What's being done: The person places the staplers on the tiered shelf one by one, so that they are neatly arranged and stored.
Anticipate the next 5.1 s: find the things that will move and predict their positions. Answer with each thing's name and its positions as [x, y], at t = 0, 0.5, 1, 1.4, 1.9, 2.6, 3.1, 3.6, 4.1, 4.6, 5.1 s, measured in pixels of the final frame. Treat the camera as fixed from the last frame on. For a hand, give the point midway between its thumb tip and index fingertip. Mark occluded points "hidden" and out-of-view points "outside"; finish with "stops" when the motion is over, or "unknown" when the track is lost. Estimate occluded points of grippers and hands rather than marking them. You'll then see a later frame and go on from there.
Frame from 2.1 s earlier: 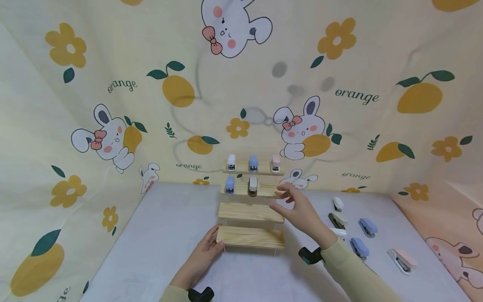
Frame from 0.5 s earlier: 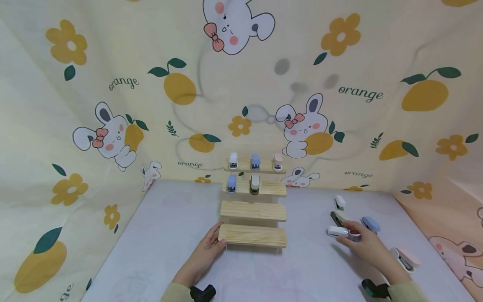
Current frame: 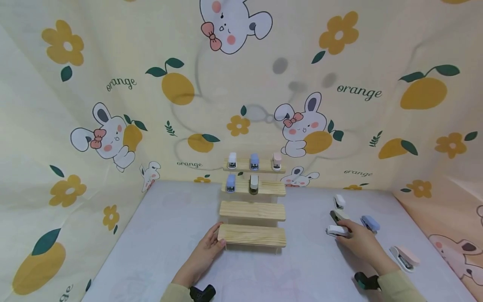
white mini stapler: [337, 231] [336, 229] [325, 210] [303, 197] [283, 184] [277, 183] stops
right hand: [341, 231] [339, 229] [328, 211] [305, 196] [286, 184] [279, 183] [280, 186] [278, 186] [287, 190] [322, 208] [346, 227]

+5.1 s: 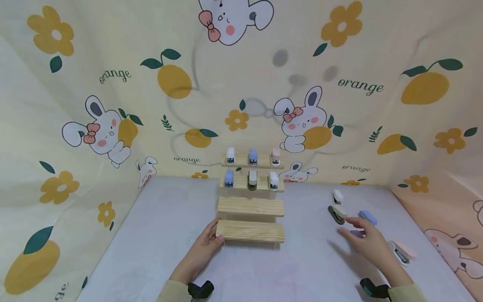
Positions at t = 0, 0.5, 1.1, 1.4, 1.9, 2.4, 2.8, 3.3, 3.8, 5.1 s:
blue mini stapler: [357, 234] [357, 234] [357, 237] [358, 238] [357, 238] [350, 232] [320, 220] [286, 210] [255, 205] [229, 202]
right hand: [345, 223] [349, 228] [353, 231] [356, 233] [358, 233] [351, 228] [320, 217] [286, 210] [257, 209] [235, 205]

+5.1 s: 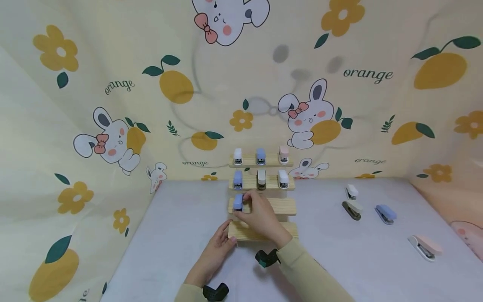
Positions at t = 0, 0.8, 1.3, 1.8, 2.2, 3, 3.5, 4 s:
right hand: [243, 206] [244, 205] [251, 212] [290, 211] [328, 203] [351, 200] [352, 204] [354, 205]

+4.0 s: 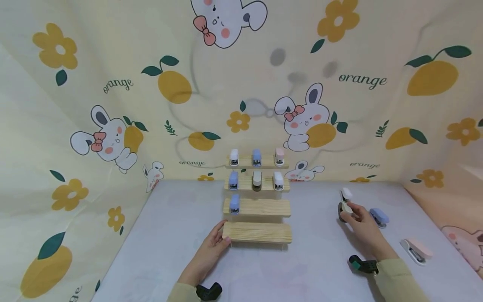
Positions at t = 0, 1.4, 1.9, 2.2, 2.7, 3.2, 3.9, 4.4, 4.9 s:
cream and olive green mini stapler: [344, 211] [340, 215] [317, 210] [304, 209] [284, 208] [267, 205] [258, 201] stops
right hand: [349, 207] [344, 210] [321, 204] [308, 204] [288, 206] [271, 204] [262, 203] stops

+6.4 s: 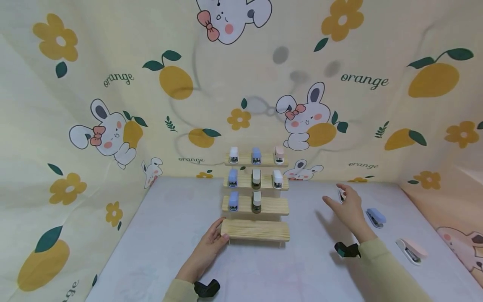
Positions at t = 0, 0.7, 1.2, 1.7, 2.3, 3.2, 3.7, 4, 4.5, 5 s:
white mini stapler: [343, 195] [344, 191] [343, 192] [340, 195] [330, 199] [301, 202] [284, 202] [280, 203] stops
right hand: [335, 190] [344, 187] [344, 189] [343, 194] [331, 196] [302, 200] [286, 201] [282, 202] stops

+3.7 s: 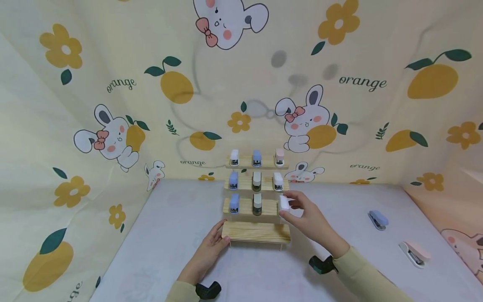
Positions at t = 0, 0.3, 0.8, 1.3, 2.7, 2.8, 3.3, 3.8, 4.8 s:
right hand: [286, 203] [282, 203] [281, 206] [281, 205] [312, 204] [321, 204] [357, 204] [372, 206] [370, 215]

